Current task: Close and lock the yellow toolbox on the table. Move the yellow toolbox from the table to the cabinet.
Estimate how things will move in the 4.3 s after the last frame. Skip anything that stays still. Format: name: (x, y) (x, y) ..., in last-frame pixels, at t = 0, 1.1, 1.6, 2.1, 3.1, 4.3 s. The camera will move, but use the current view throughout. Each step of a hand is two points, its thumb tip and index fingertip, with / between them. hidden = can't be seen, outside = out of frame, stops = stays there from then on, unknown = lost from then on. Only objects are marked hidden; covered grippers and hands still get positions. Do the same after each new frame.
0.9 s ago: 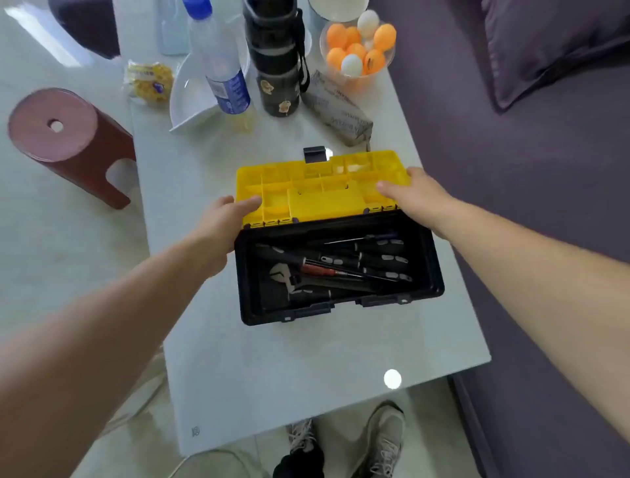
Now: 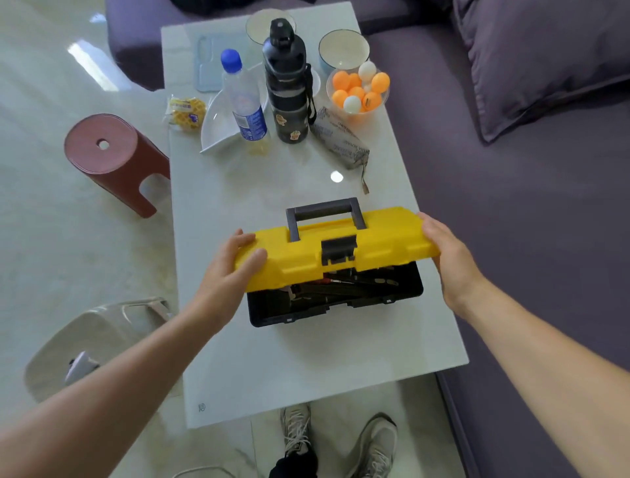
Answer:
yellow and black toolbox: (333, 261) (331, 274) (331, 276) (328, 279) hidden hidden
left hand: (262, 252)/(259, 236) (313, 312)/(288, 236) (314, 311)/(292, 239) (337, 256)/(339, 245) unknown
right hand: (424, 221)/(410, 211) (331, 294)/(332, 308) (336, 296)/(338, 309) (358, 291)/(396, 255) unknown

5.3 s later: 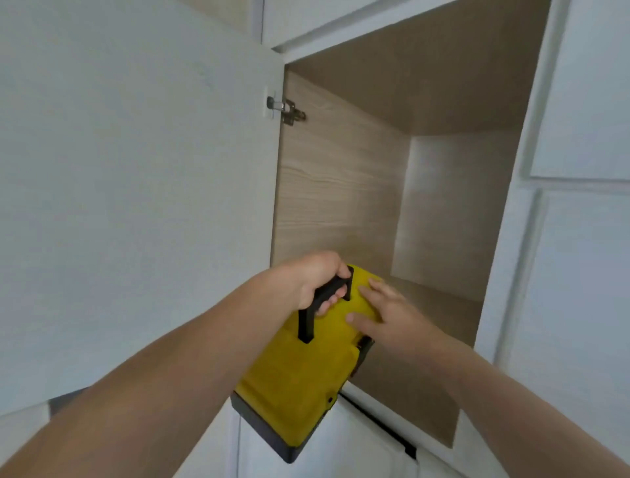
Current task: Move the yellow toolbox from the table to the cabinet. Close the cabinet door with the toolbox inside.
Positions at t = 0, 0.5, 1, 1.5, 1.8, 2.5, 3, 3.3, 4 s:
yellow and black toolbox: (307, 360) (360, 300) (370, 307) (358, 306) (376, 300) (353, 310) stops
white cabinet door: (133, 197) (133, 197) (133, 197) (133, 197) (133, 197) (133, 197) (133, 197) (114, 193) (113, 176)
left hand: (345, 277)/(345, 290) (393, 260)/(391, 264) (389, 279)/(388, 279) (351, 318)/(360, 299) (370, 308)/(379, 289) (308, 305)/(302, 276) outside outside (30, 374)/outside
right hand: (347, 312)/(360, 280) (366, 307)/(388, 286) (373, 314)/(396, 298) (367, 323)/(369, 299) (388, 315)/(385, 290) (343, 300)/(351, 273) (109, 301)/(107, 245) (41, 312)/(35, 252) (24, 271)/(20, 186)

